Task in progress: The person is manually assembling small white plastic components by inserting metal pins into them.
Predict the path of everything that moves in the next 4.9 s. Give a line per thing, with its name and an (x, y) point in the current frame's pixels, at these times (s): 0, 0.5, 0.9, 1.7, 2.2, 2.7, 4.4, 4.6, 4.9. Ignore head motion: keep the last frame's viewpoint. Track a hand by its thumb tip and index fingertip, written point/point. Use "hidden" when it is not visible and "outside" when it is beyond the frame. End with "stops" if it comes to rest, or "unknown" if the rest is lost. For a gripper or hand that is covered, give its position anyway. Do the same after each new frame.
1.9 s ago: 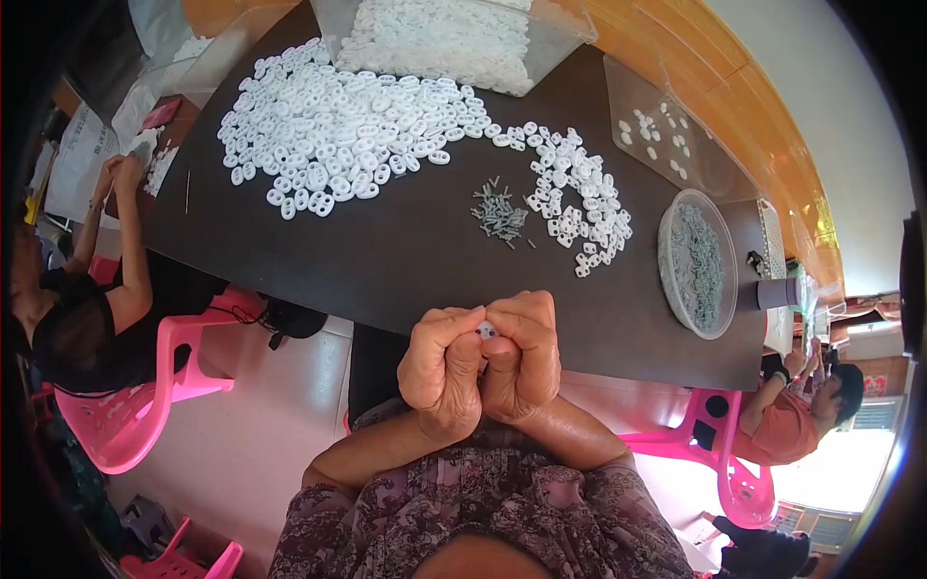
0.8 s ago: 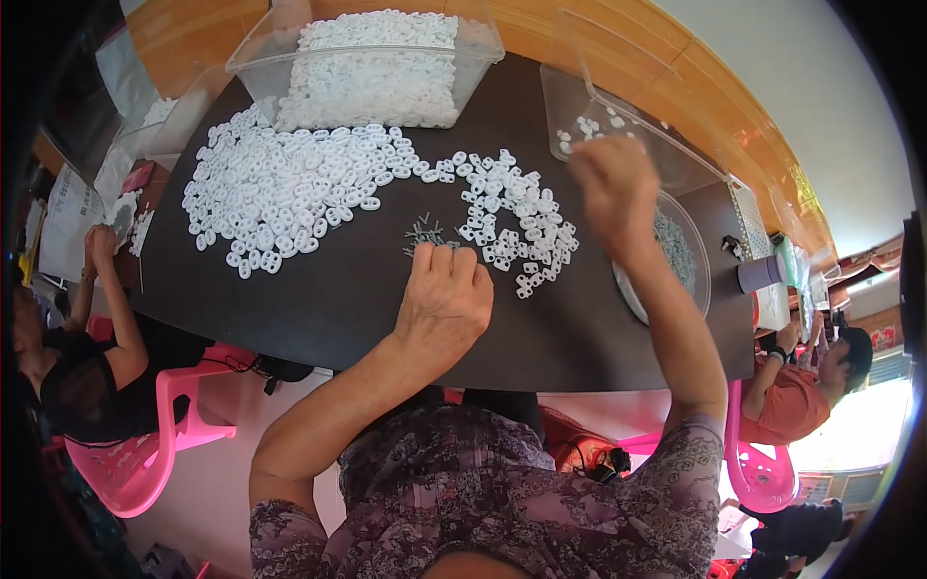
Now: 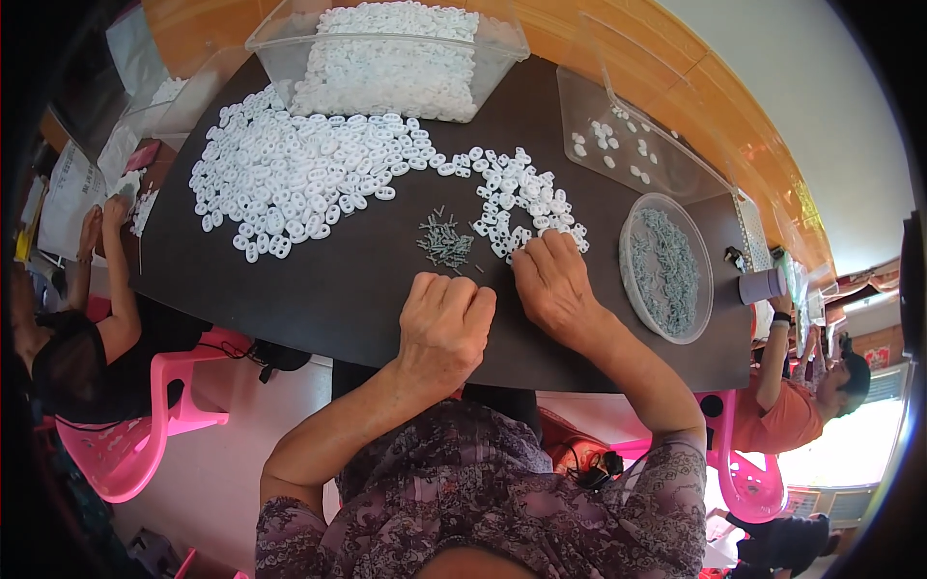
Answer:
small white plastic insert: hidden hidden (471, 306) (428, 304) (434, 312) stops
grey metal pin: (479, 268) (479, 268) (479, 268) (457, 300) (443, 317) stops
left hand: (479, 309)/(485, 300) (486, 306)/(493, 283) (459, 308)/(462, 301) (430, 309)/(432, 296) (433, 314)/(438, 312) (440, 319)/(442, 317) (431, 314)/(437, 302) unknown
right hand: (527, 275)/(530, 272) (506, 303)/(508, 297) (501, 280)/(497, 264) (472, 304)/(472, 289) (459, 322)/(456, 302) (453, 327)/(451, 310) (548, 211)/(544, 202) (526, 206)/(518, 200) (510, 207)/(510, 197)

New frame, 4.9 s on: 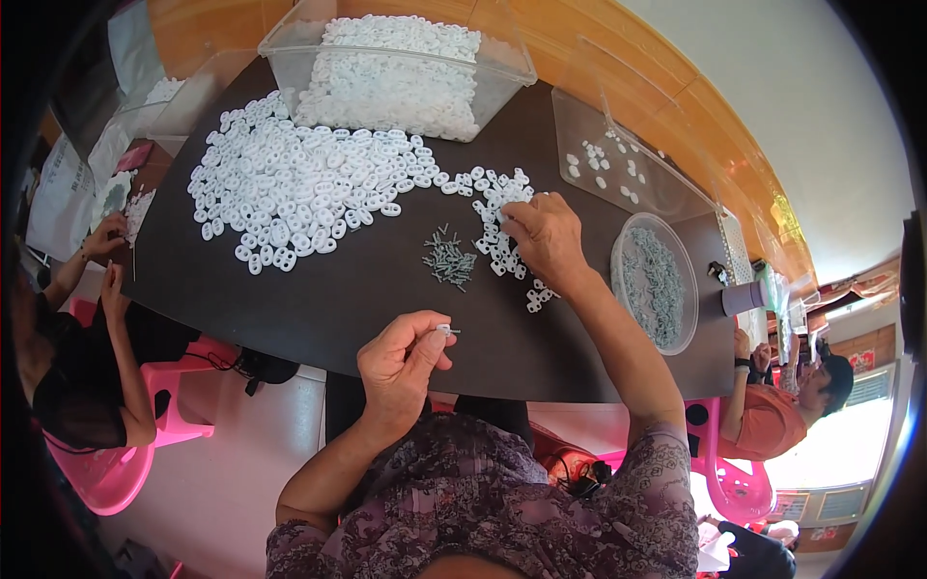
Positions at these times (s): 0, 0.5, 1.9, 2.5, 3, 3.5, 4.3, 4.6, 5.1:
small white plastic insert: (443, 330) (440, 324) (427, 321) (434, 334) (436, 337) (439, 339) (440, 332) hidden hidden
white oval plastic shell: hidden (494, 236) (457, 330) (460, 324) (456, 328) (450, 333) stops
right hand: (509, 225)/(509, 215) (509, 240)/(505, 233) (463, 329)/(461, 311) (470, 326)/(467, 305) (465, 329)/(457, 311) (464, 336)/(454, 317) (467, 334)/(456, 320) (456, 343)/(454, 319) (453, 352)/(459, 322)

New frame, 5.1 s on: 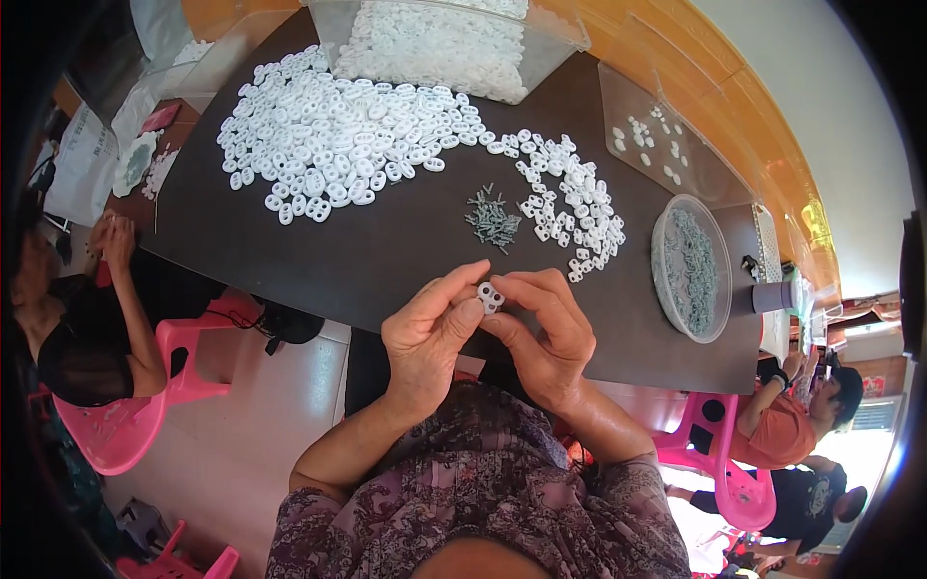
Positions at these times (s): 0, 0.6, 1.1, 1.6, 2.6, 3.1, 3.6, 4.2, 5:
white oval plastic shell: (490, 297) (481, 308) (482, 309) (476, 319) (726, 118) hidden hidden hidden hidden
left hand: (478, 303)/(483, 269) (469, 312)/(476, 289) (467, 313)/(472, 285) (459, 327)/(469, 304) (487, 276)/(492, 261) (522, 245)/(534, 245) (539, 247)/(538, 245) (478, 281)/(474, 273) (473, 287)/(473, 280)
right hand: (490, 316)/(500, 284) (477, 326)/(490, 293) (471, 330)/(490, 295) (463, 331)/(485, 302) (729, 121)/(732, 115) (701, 122)/(701, 114) (679, 155)/(682, 147) (542, 265)/(540, 248) (508, 284)/(514, 275)

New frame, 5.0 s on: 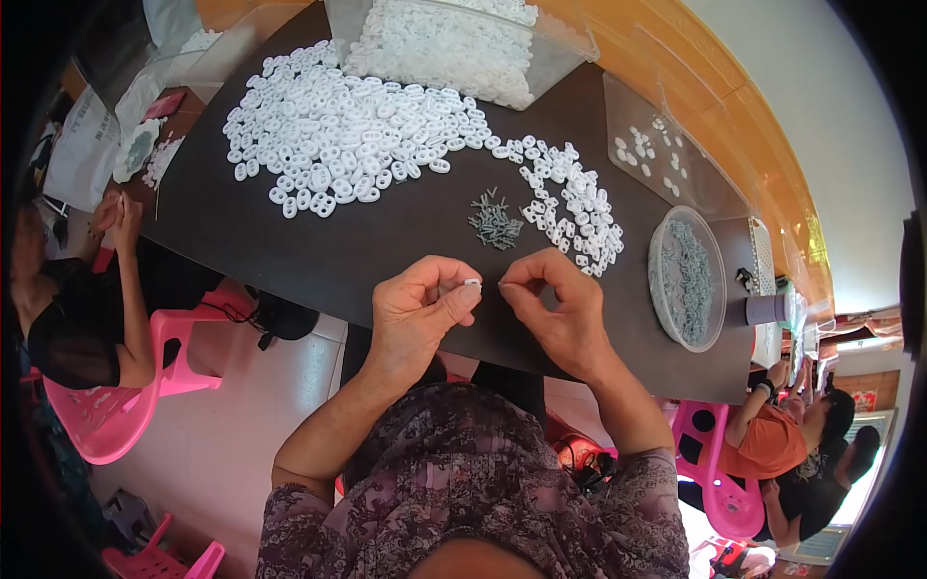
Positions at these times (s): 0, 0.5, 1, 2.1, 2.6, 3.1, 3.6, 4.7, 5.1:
small white plastic insert: (472, 282) (482, 294) (482, 302) (478, 287) (475, 277) (478, 282) (471, 278) (473, 290) (472, 290)
grey metal pin: (500, 285) (490, 300) (491, 305) (488, 288) (488, 281) (491, 285) (485, 281) (486, 290) (482, 292)
white oval plastic shell: hidden hidden hidden hidden hidden hidden (510, 219) (497, 281) (492, 285)
left hand: (477, 288)/(476, 281) (483, 299)/(487, 292) (482, 306)/(484, 298) (480, 292)/(483, 284) (475, 282)/(480, 271) (478, 286)/(481, 277) (474, 281)/(476, 272) (478, 298)/(474, 279) (478, 297)/(476, 280)
right hand: (511, 287)/(517, 278) (500, 303)/(506, 289) (499, 310)/(504, 298) (495, 289)/(496, 285) (532, 183)/(530, 166) (508, 161)/(510, 154) (521, 221)/(509, 204) (509, 283)/(499, 262) (503, 288)/(495, 271)

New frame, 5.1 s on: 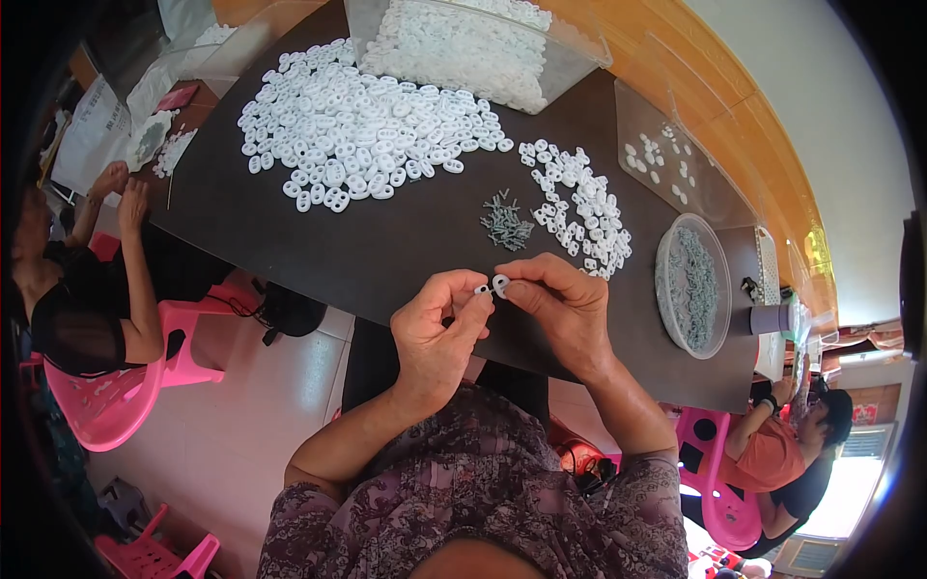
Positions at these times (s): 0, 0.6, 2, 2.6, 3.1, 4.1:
white oval plastic shell: (501, 285) (497, 290) (494, 283) (500, 289) (495, 295) (493, 304)
left hand: (487, 296)/(485, 280) (492, 298)/(490, 273) (488, 288)/(493, 258) (487, 296)/(494, 264) (487, 299)/(493, 273) (479, 309)/(488, 288)
right hand: (512, 288)/(504, 271) (510, 292)/(505, 279) (496, 312)/(502, 273) (498, 310)/(508, 275) (492, 315)/(505, 283) (482, 316)/(503, 289)

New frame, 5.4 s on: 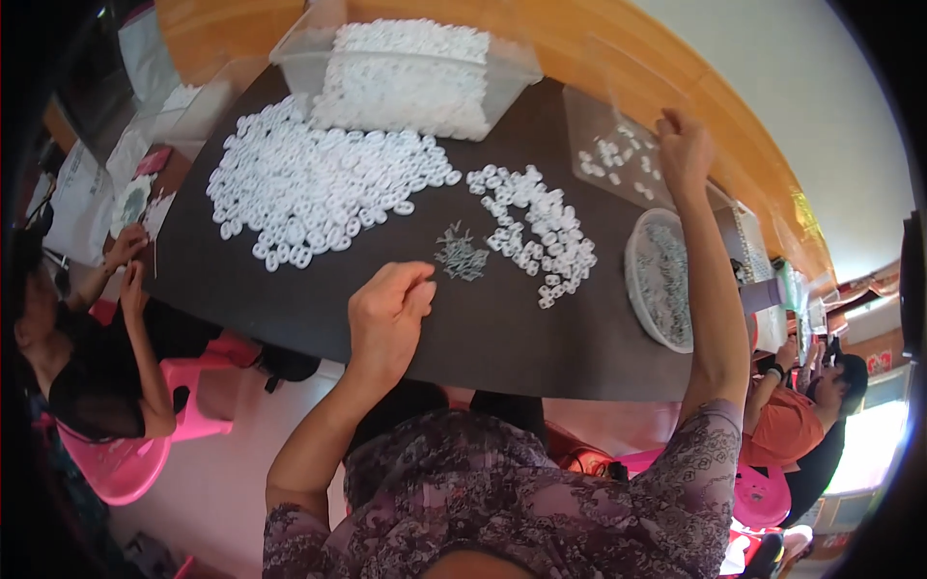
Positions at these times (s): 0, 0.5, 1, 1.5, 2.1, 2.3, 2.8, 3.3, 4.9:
left hand: (427, 286)/(426, 272) (432, 291)/(430, 281) (432, 295)/(431, 281) (436, 297)/(435, 286) (461, 290)/(456, 285) (460, 286)/(453, 285) (457, 283)/(451, 282) (459, 284)/(456, 276) (477, 304)/(467, 305)
right hand: (660, 120)/(660, 110) (478, 288)/(470, 280) (483, 293)/(479, 284) (479, 289)/(480, 284) (476, 289)/(474, 289) (475, 288)/(474, 288) (472, 287)/(470, 289) (480, 292)/(482, 284) (483, 318)/(487, 312)

